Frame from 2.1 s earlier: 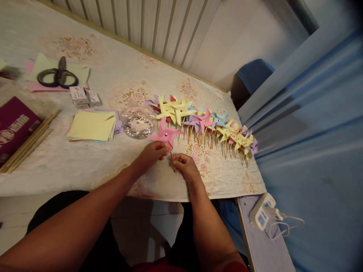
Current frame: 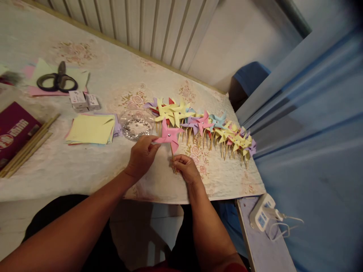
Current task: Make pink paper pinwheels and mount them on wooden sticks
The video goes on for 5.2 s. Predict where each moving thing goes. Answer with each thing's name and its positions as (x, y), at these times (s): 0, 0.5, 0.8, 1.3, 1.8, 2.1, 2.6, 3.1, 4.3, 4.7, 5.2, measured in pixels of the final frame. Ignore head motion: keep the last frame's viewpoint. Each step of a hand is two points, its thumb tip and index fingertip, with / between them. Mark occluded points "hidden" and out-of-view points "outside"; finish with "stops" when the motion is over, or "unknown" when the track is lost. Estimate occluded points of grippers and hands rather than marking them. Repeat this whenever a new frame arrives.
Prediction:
left hand: (157, 144)/(158, 140) (159, 143)/(159, 144) (160, 144)/(159, 146) (167, 151)/(166, 150) (163, 145)/(160, 150) (164, 145)/(161, 150) (166, 148)/(162, 151) (169, 149)/(167, 152) (164, 144)/(159, 142) (161, 141)/(154, 134) (161, 142)/(156, 137)

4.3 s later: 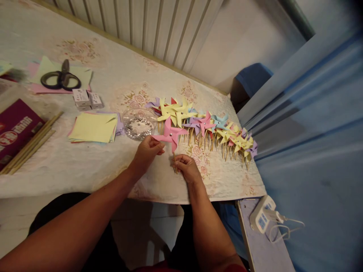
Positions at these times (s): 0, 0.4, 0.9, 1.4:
left hand: (166, 144)/(161, 141) (163, 141)/(156, 134) (163, 142)/(158, 136) (165, 145)/(161, 141)

